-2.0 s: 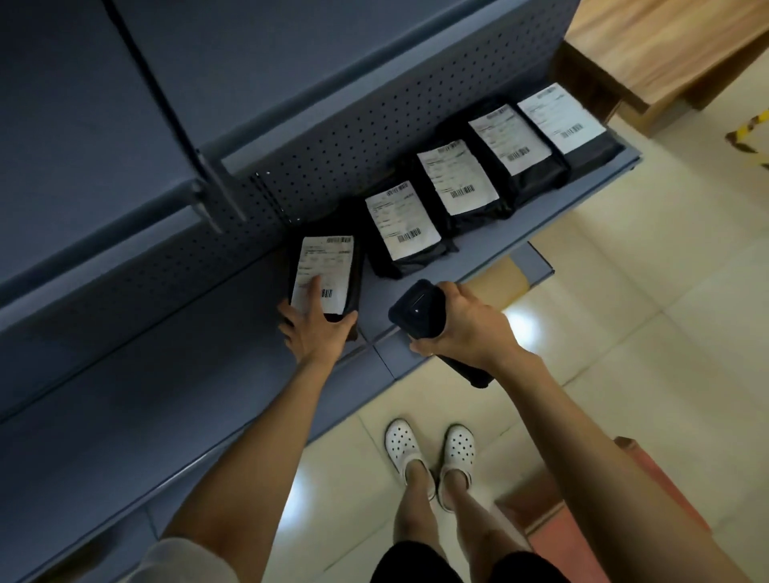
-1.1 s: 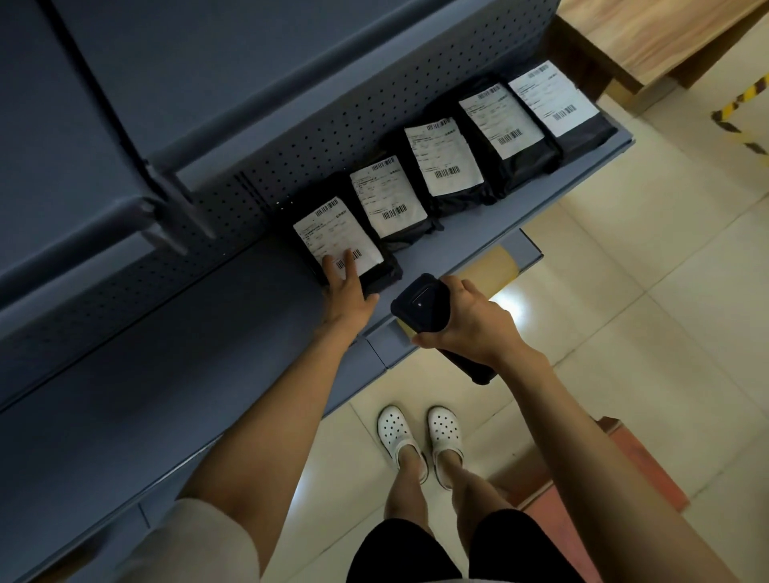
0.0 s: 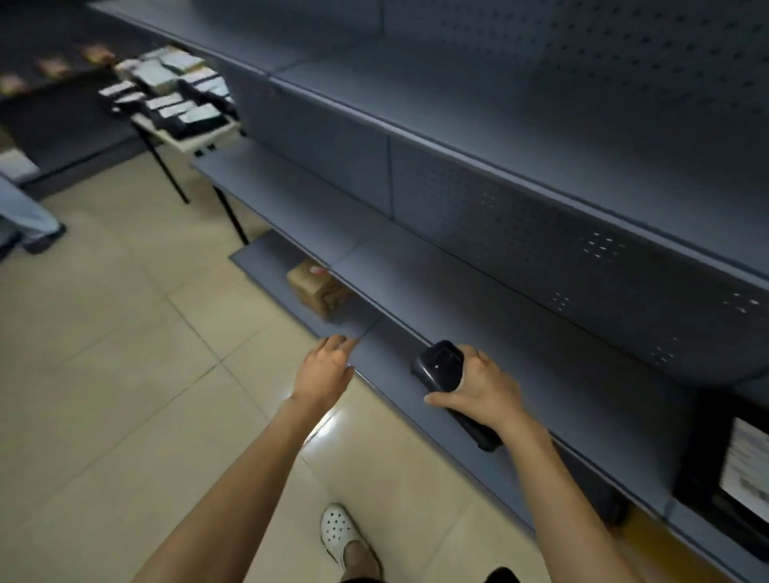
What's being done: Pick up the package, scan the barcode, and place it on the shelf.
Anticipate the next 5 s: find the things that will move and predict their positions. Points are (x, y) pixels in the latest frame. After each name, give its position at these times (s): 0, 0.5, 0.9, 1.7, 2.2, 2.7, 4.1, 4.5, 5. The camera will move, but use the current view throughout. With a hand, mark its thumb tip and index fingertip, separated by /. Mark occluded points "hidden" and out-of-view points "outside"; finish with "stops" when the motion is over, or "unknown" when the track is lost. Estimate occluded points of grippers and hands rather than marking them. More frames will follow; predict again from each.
black handheld barcode scanner: (454, 387) (208, 289) (139, 211) (39, 115) (69, 88) (92, 63) (105, 55) (95, 27) (82, 3)
small cardboard box with white label: hidden (125, 69) (125, 69) (125, 69) (125, 69) (125, 69) (113, 64) (107, 12) outside
left hand: (350, 365)/(354, 335) (129, 317)/(137, 293) (66, 253)/(66, 235) outside (39, 103)/(42, 95) (74, 70)/(78, 63) (109, 70)/(105, 56) (98, 27)/(93, 1) (96, 4)/outside
right hand: (421, 400)/(452, 352) (177, 304)/(207, 267) (113, 222)/(137, 197) (18, 119)/(38, 108) (52, 90)/(74, 83) (77, 64)/(101, 57) (94, 54)/(117, 52) (83, 27)/(105, 24) (72, 1)/outside

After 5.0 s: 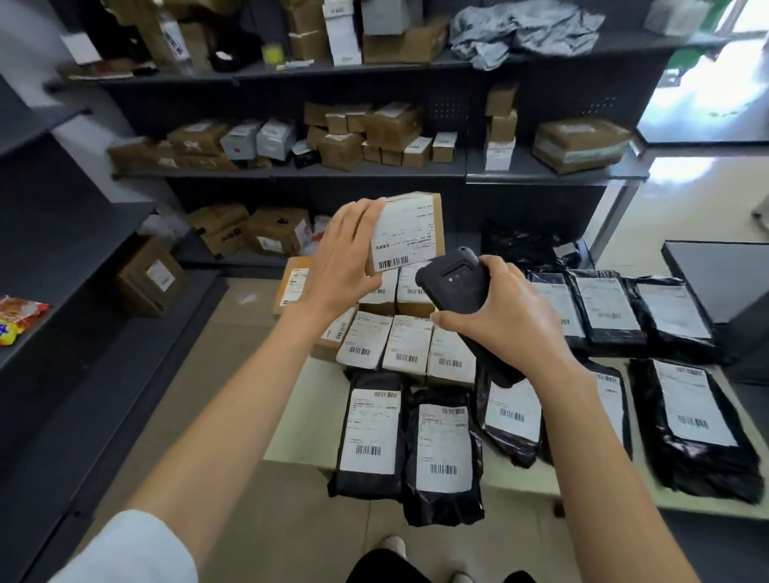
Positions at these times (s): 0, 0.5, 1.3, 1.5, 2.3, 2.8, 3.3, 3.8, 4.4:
black handheld barcode scanner: (465, 303) (421, 302) (409, 320) (467, 354) outside hidden hidden hidden hidden
small cardboard box with white label: (405, 232) (379, 215) (386, 229) (450, 260) outside hidden hidden hidden hidden
left hand: (384, 271)/(377, 202) (361, 253)/(351, 188) (369, 264)/(368, 205) (425, 290)/(437, 230) outside unknown
right hand: (431, 313)/(472, 266) (387, 308)/(428, 281) (377, 323)/(427, 298) (432, 353)/(492, 334) outside unknown

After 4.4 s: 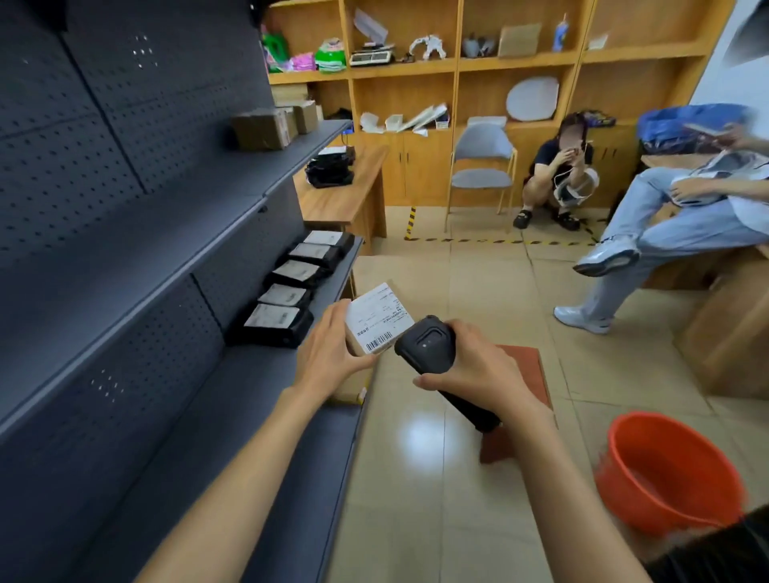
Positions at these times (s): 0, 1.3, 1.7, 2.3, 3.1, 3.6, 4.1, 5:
black handheld barcode scanner: (442, 364) (316, 139) (309, 134) (308, 128) (258, 243) outside hidden hidden
small cardboard box with white label: (377, 319) (264, 119) (260, 122) (280, 109) hidden hidden hidden hidden
left hand: (382, 352)/(354, 302) (262, 132)/(229, 120) (256, 139)/(228, 124) (265, 139)/(238, 114) (259, 326)/(211, 314) outside unknown
right hand: (416, 379)/(437, 335) (307, 144)/(306, 128) (303, 139)/(297, 122) (309, 135)/(290, 116) (287, 248)/(199, 232) outside unknown

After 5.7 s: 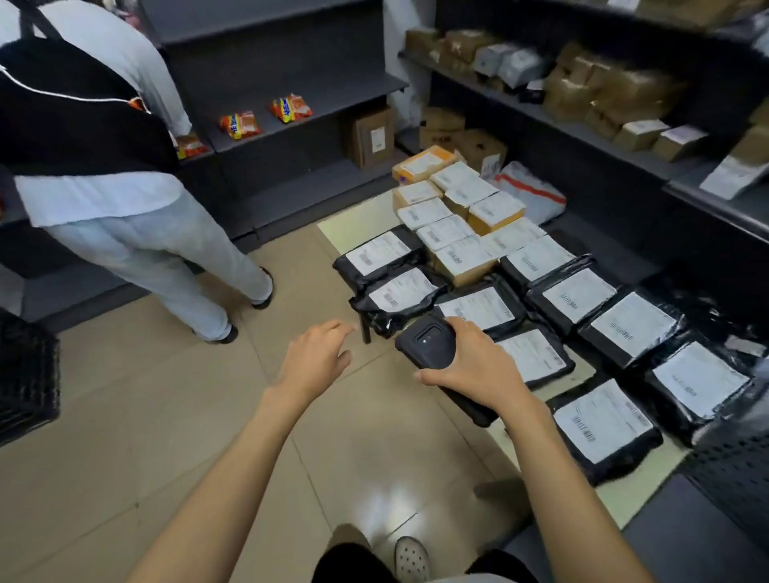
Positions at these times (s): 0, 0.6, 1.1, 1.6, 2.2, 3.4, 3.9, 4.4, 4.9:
black handheld barcode scanner: (442, 362) (437, 226) (455, 206) (441, 202) (408, 182) (425, 171) (443, 221) (425, 474) outside
small cardboard box with white label: (416, 195) (416, 195) (416, 195) (417, 194) (422, 155) (482, 100) (507, 164) (550, 441) outside
left hand: (349, 348)/(356, 323) (394, 206)/(402, 192) (420, 195)/(420, 183) (406, 212)/(415, 183) (396, 173)/(413, 134) (452, 125)/(479, 68) (472, 180)/(516, 130) (506, 403)/(608, 411) outside
right hand: (412, 377)/(438, 330) (415, 223)/(452, 208) (438, 204)/(467, 193) (423, 200)/(453, 194) (390, 175)/(429, 175) (408, 157)/(452, 161) (425, 202)/(482, 215) (422, 412)/(486, 497) outside

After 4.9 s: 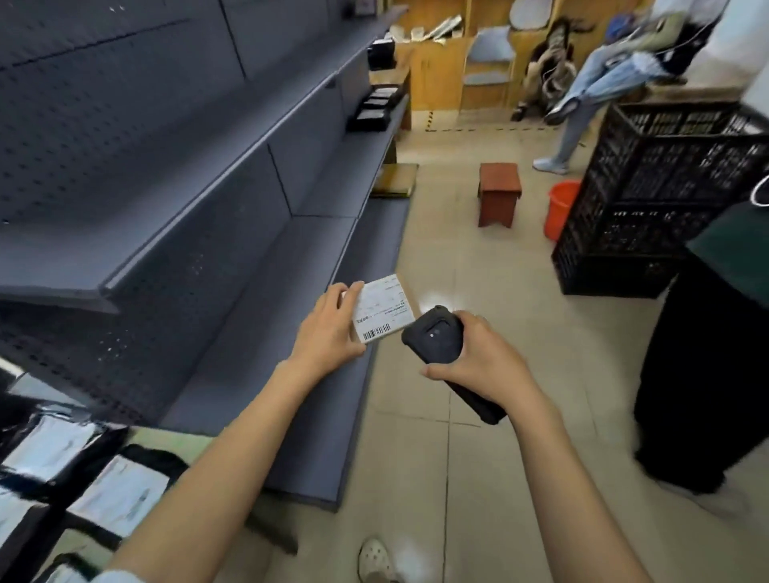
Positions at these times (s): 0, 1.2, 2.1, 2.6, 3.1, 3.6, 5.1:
black handheld barcode scanner: (448, 356) (497, 77) (465, 23) outside (402, 2) (394, 4) (401, 14)
small cardboard box with white label: (382, 308) (466, 70) (440, 8) outside (374, 4) (368, 5) hidden
left hand: (364, 346)/(359, 284) (461, 91)/(453, 60) (438, 25)/outside outside (379, 3)/outside (373, 8)/(358, 1) (408, 29)/(399, 19)
right hand: (420, 372)/(444, 328) (483, 79)/(494, 70) (458, 25)/(461, 16) (429, 1)/outside (401, 4)/outside (393, 7)/outside (414, 16)/(390, 6)

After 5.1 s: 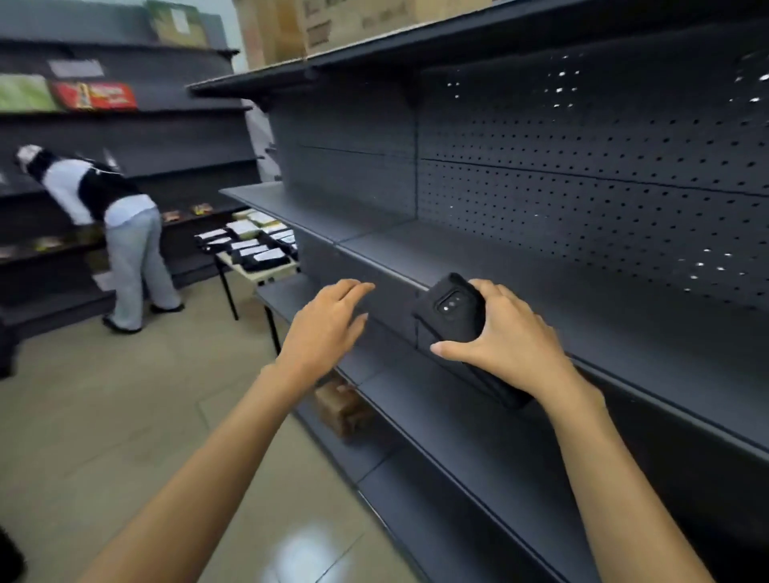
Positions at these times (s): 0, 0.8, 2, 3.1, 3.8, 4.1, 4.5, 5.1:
black handheld barcode scanner: (466, 328) (231, 288) (167, 237) (207, 216) (215, 221) (217, 217) (217, 204) (213, 190)
black bag package with white label: hidden (210, 236) (210, 236) (210, 236) (210, 235) (206, 232) (214, 206) (229, 190)
left hand: (364, 316)/(369, 284) (169, 300)/(171, 285) (132, 241)/(133, 236) (197, 227)/(201, 224) (204, 241)/(207, 232) (199, 237)/(199, 226) (203, 216)/(201, 200) (217, 198)/(222, 181)
right hand: (428, 346)/(463, 283) (211, 296)/(227, 273) (153, 239)/(167, 233) (198, 214)/(216, 215) (207, 220)/(224, 220) (208, 217)/(223, 216) (208, 204)/(224, 203) (207, 191)/(222, 186)

